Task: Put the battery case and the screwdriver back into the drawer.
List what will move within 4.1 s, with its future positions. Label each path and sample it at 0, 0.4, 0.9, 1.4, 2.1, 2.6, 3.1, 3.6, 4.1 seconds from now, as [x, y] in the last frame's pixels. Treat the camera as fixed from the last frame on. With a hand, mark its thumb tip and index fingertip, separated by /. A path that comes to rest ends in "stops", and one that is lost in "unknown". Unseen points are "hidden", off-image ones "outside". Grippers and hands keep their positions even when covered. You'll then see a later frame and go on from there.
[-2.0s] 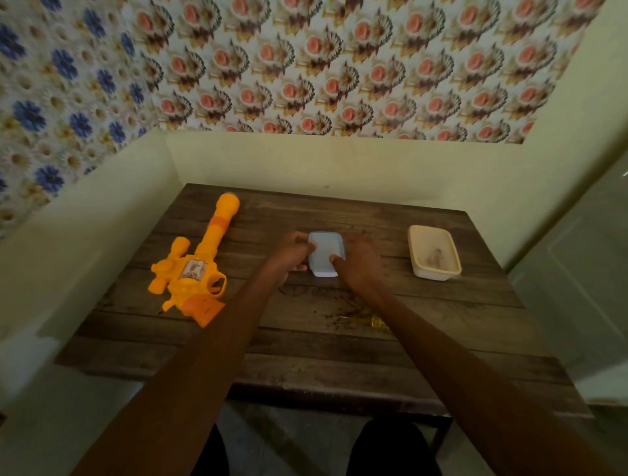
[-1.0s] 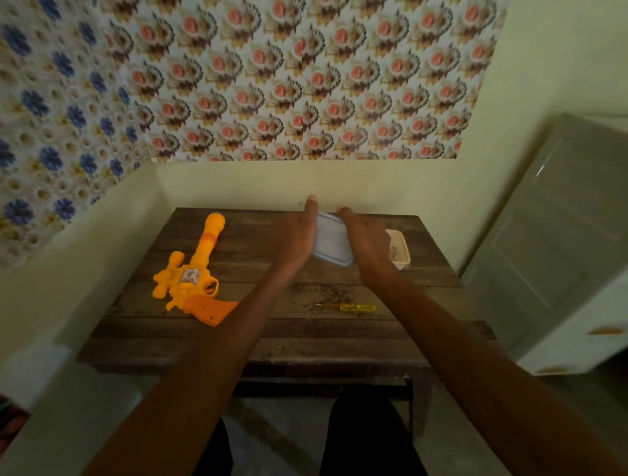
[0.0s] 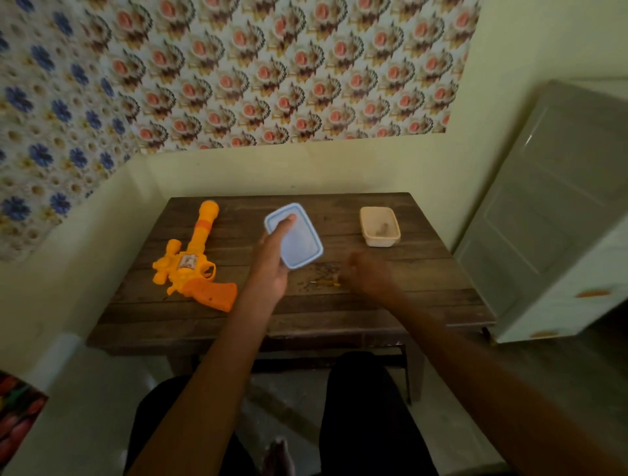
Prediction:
small blue lidded box: [294, 236] [297, 246] [331, 234] [317, 222] [283, 91] [253, 10] outside outside outside
beige battery case: [380, 226] [380, 226] [380, 226] [371, 224] [368, 66] outside outside outside outside
yellow screwdriver: [329, 282] [349, 247] [407, 220] [387, 216] [406, 45] outside outside outside outside
left hand: [298, 220]/[296, 219] [299, 226]/[294, 231] [336, 213]/[326, 222] [321, 207]/[317, 210] [291, 68]/[286, 77] outside/[253, 7] outside outside outside
right hand: [337, 273]/[344, 273] [356, 257]/[358, 266] [384, 230]/[399, 236] [360, 231]/[383, 234] [372, 55]/[376, 81] outside outside outside outside

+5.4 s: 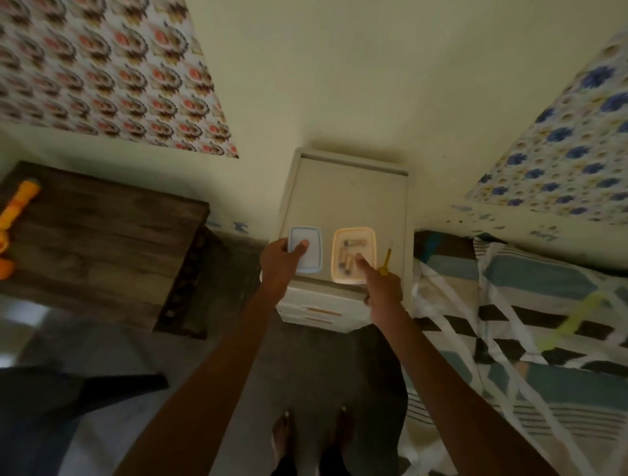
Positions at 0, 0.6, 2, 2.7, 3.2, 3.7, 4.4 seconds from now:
small blue lidded box: [305, 249] [301, 244] [302, 247] [302, 247] [302, 247] [304, 255] [283, 347]
beige battery case: [354, 255] [348, 251] [348, 251] [348, 251] [348, 251] [348, 257] [322, 357]
yellow screwdriver: [386, 261] [388, 249] [386, 258] stops
white ribbed drawer flap with orange handle: [324, 299] [324, 299] [323, 319] [318, 308] [328, 306] stops
left hand: [306, 240]/[300, 247] [302, 234]/[291, 246] [297, 381]/[305, 363] [314, 333]/[319, 322] [323, 304]/[320, 299] [292, 268]/[287, 261] [270, 358]/[273, 356]
right hand: [358, 256]/[367, 268] [381, 244]/[383, 262] [370, 307]/[371, 294] [370, 308]/[369, 295] [372, 296]/[372, 296] [362, 278]/[365, 274] [337, 376]/[339, 372]

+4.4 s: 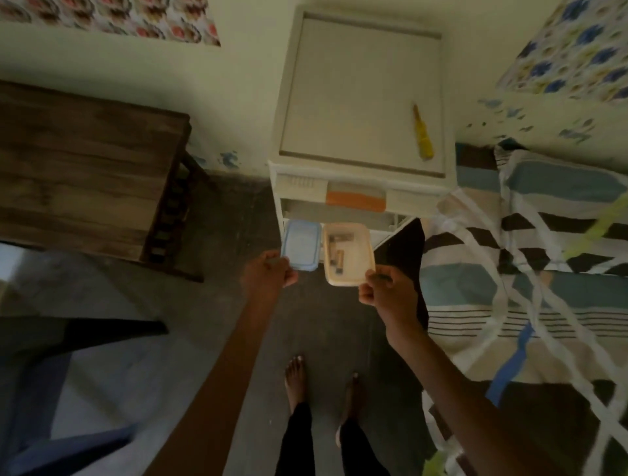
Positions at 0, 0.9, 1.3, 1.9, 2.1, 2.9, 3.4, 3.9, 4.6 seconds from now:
small blue lidded box: [301, 244] [311, 199] [307, 202] hidden hidden hidden hidden hidden hidden
beige battery case: [348, 253] [342, 203] [350, 213] [350, 213] [350, 213] [350, 213] [350, 213] [350, 213] hidden
yellow screwdriver: [422, 133] [422, 133] [422, 133] [419, 135] [420, 129] [377, 223] [378, 217] [378, 217] hidden
white ribbed drawer flap with orange handle: [353, 197] [353, 197] [353, 197] [352, 197] [354, 196] [352, 195] [352, 195] [351, 197] [340, 230]
left hand: [286, 259]/[289, 258] [298, 198]/[301, 195] [298, 219]/[295, 214] [361, 208]/[359, 193] [358, 209]/[360, 195] [344, 212]/[350, 194] [346, 215]/[349, 195] [349, 198]/[356, 186] [340, 265]/[337, 261]
right hand: [368, 271]/[369, 269] [355, 213]/[355, 209] [360, 235]/[359, 229] [424, 150]/[440, 149] [428, 145]/[434, 148] [376, 226]/[374, 236] [375, 224]/[377, 226] [406, 186]/[408, 172] [413, 193]/[409, 178]

